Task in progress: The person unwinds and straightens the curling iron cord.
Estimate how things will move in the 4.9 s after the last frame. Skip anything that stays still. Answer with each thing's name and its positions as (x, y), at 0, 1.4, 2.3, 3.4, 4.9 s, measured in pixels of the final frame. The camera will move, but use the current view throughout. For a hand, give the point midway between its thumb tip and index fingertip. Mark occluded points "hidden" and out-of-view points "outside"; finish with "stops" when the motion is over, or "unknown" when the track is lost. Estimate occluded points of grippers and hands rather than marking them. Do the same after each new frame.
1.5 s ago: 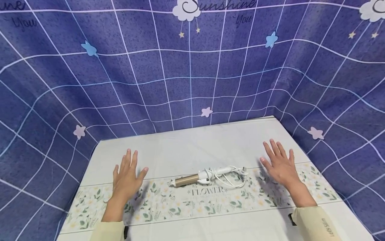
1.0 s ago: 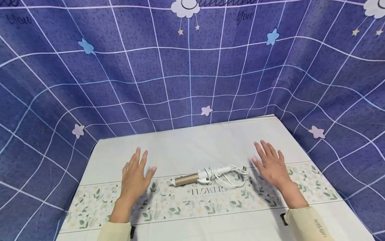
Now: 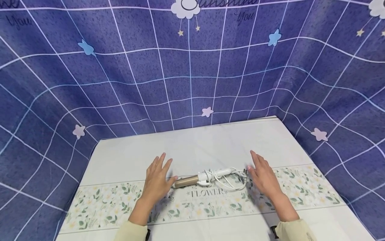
white and gold curling iron with cord: (203, 177) (203, 177) (204, 177) (203, 177) (204, 168)
left hand: (170, 168) (186, 178) (188, 180) (187, 180) (188, 176)
right hand: (247, 159) (244, 164) (242, 169) (240, 171) (241, 160)

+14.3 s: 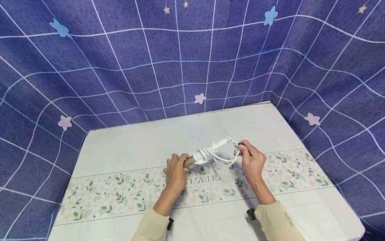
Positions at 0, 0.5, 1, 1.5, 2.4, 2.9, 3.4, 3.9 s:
right hand: (236, 144) (233, 144) (231, 146) (230, 148) (231, 145) (228, 150) (226, 152) (224, 156)

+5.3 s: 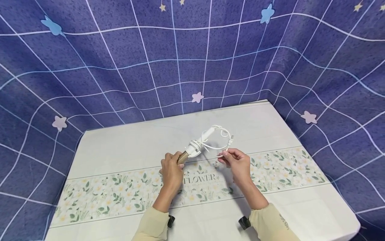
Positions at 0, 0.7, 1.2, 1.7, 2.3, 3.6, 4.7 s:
white and gold curling iron with cord: (192, 149) (195, 155) (196, 156) (186, 152) (175, 148) (177, 158) (161, 151)
left hand: (179, 159) (180, 163) (179, 162) (172, 161) (162, 158) (159, 162) (146, 161)
right hand: (219, 152) (240, 138) (243, 131) (248, 128) (246, 133) (251, 122) (259, 129)

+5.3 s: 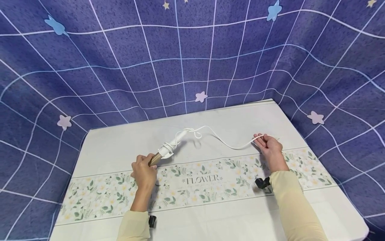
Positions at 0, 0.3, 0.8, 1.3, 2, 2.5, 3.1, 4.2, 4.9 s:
white and gold curling iron with cord: (165, 150) (166, 150) (166, 150) (166, 150) (170, 150) (171, 151) (173, 153) (176, 150) (175, 147)
left hand: (151, 160) (151, 160) (152, 160) (152, 160) (155, 159) (156, 159) (157, 161) (163, 161) (164, 159)
right hand: (260, 134) (259, 135) (257, 137) (249, 135) (224, 133) (214, 131) (211, 127) (213, 130) (214, 132)

